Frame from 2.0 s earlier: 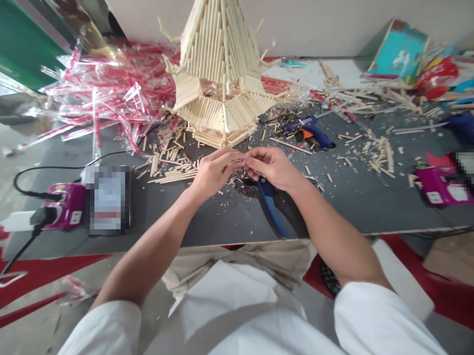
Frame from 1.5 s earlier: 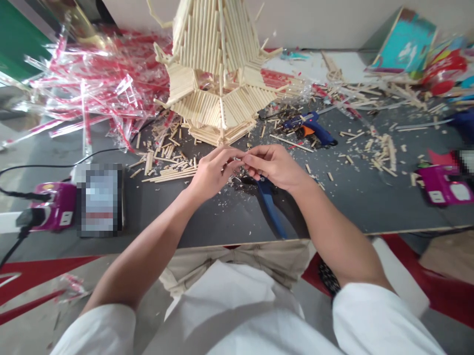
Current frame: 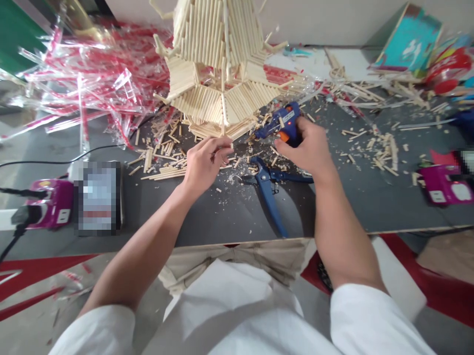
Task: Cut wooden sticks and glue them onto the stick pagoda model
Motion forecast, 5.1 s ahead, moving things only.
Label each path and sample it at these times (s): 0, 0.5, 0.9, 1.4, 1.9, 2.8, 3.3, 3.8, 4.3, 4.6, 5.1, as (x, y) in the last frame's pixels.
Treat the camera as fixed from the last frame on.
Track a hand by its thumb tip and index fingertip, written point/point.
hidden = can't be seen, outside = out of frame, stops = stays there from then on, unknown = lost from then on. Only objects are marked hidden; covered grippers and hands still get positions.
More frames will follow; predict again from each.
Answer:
blue hot glue gun: (284, 120) (273, 125) (272, 125) (275, 124) (273, 126) (274, 126) (281, 124) (291, 130) stops
small wooden stick piece: (232, 146) (234, 148) (234, 148) (234, 149) (234, 150) (233, 149) (234, 149) (241, 154) (242, 162) (244, 163) (246, 155)
left hand: (227, 148)/(231, 145) (228, 150)/(233, 147) (228, 150)/(234, 148) (226, 150)/(234, 149) (225, 150)/(234, 150) (225, 150)/(234, 148) (226, 150)/(234, 149) (237, 156)/(242, 154) (236, 162)/(248, 161) (238, 163)/(247, 162) (240, 159)/(245, 157)
right hand: (274, 142)/(282, 135) (269, 146)/(279, 144) (268, 146)/(279, 146) (269, 146)/(277, 143) (270, 147)/(279, 145) (269, 146)/(285, 146) (273, 144)/(283, 142) (266, 146)/(275, 142) (241, 168)/(244, 160) (241, 164)/(241, 163) (248, 155)/(249, 155)

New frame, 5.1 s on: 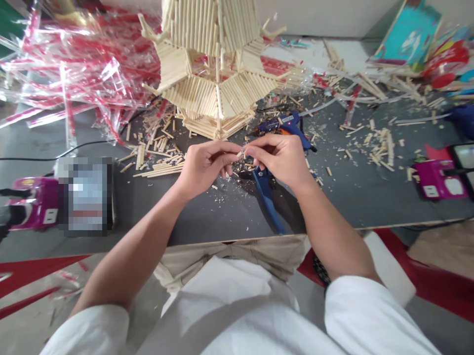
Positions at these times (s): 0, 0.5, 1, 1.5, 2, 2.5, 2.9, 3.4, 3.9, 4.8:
small wooden stick piece: (243, 151) (240, 152) (240, 152) (241, 152) (242, 154) (238, 148) (233, 146) hidden hidden hidden
left hand: (236, 155)/(242, 153) (235, 151)/(241, 149) (238, 153)/(241, 154) (236, 155)/(237, 154) (235, 158)/(239, 154) (232, 153)/(236, 150) (232, 148)/(228, 151) (230, 146)/(225, 168) (233, 151)/(225, 173) (171, 49)/(174, 88)
right hand: (244, 150)/(245, 150) (251, 143)/(243, 143) (240, 158)/(241, 149) (241, 158)/(242, 152) (243, 159)/(243, 157) (245, 151)/(235, 152) (245, 151)/(244, 150) (268, 133)/(261, 134) (336, 86)/(317, 109) (324, 110)/(321, 96)

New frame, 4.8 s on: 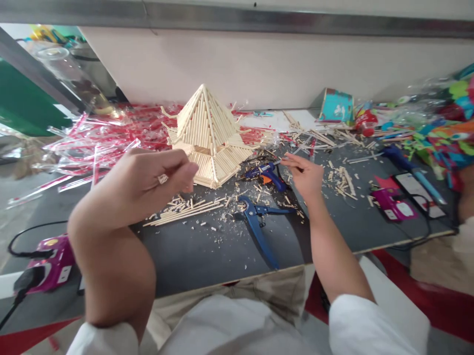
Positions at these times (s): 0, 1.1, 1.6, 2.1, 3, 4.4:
blue hot glue gun: (268, 172) (267, 170) (289, 159) (308, 90) (301, 100) (305, 112)
small wooden stick piece: hidden hidden (184, 179) (186, 177) (191, 180) (194, 177)
left hand: (192, 173)/(191, 184) (179, 169)/(173, 181) (179, 175)/(177, 177) (182, 178)/(181, 177) (187, 181)/(184, 178) (188, 177)/(186, 174)
right hand: (289, 164)/(285, 155) (272, 170)/(279, 173) (281, 168)/(289, 170) (291, 110)/(309, 103) (295, 119)/(300, 107) (297, 133)/(304, 126)

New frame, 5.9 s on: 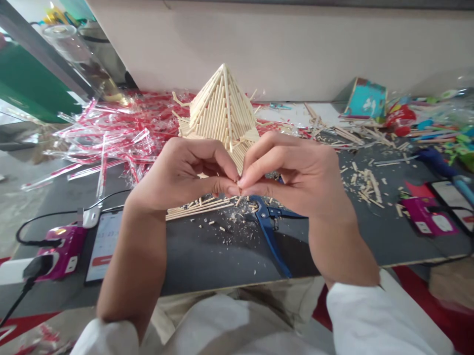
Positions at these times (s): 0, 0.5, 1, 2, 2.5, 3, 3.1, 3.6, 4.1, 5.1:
small wooden stick piece: (239, 184) (307, 103) (277, 112) (273, 118) (273, 120) stops
left hand: (243, 191)/(235, 182) (206, 172)/(199, 166) (210, 175)/(208, 171) (211, 176)/(210, 171) (216, 173)/(210, 171) stops
right hand: (245, 189)/(248, 189) (307, 103)/(304, 98) (278, 113)/(273, 110) (275, 117)/(268, 116) (274, 116)/(269, 121) (273, 116)/(272, 115) (269, 117)/(270, 119) (273, 116)/(267, 123) (272, 117)/(265, 123) (262, 128)/(270, 124)

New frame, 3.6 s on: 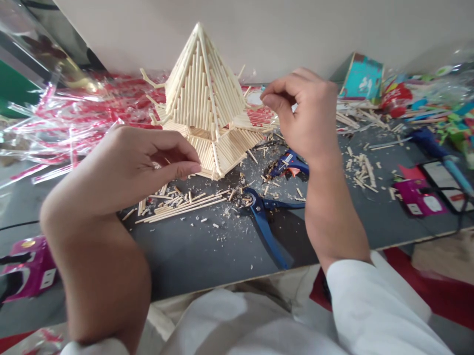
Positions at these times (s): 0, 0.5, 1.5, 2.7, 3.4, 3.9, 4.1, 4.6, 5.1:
left hand: (197, 168)/(194, 165) (196, 170)/(194, 166) (200, 170)/(195, 166) (197, 171)/(196, 165) (197, 172)/(195, 162) (194, 170)/(192, 163) (194, 172)/(192, 165) (174, 169)/(169, 158) (131, 159)/(119, 148)
right hand: (264, 95)/(257, 105) (263, 96)/(255, 104) (252, 110)/(261, 107) (261, 95)/(266, 99) (277, 83)/(276, 93) (280, 92)/(286, 95) (291, 78)/(281, 90) (281, 91)/(285, 94) (283, 95)/(289, 96)

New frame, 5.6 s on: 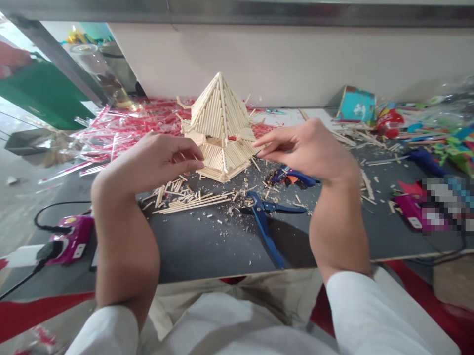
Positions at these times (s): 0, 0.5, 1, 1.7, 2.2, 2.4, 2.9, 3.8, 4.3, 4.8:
left hand: (202, 164)/(200, 163) (204, 166)/(204, 164) (202, 171)/(201, 171) (210, 172)/(210, 166) (223, 178)/(228, 149) (223, 175)/(225, 148) (233, 180)/(226, 147) (221, 172)/(226, 147) stops
right hand: (264, 159)/(253, 149) (252, 179)/(251, 187) (372, 174)/(342, 192) (281, 130)/(275, 131) (278, 128)/(276, 132) (281, 125)/(278, 128) (277, 132)/(277, 130) (277, 134)/(278, 132) (278, 139)/(277, 138) (278, 138)/(279, 137)

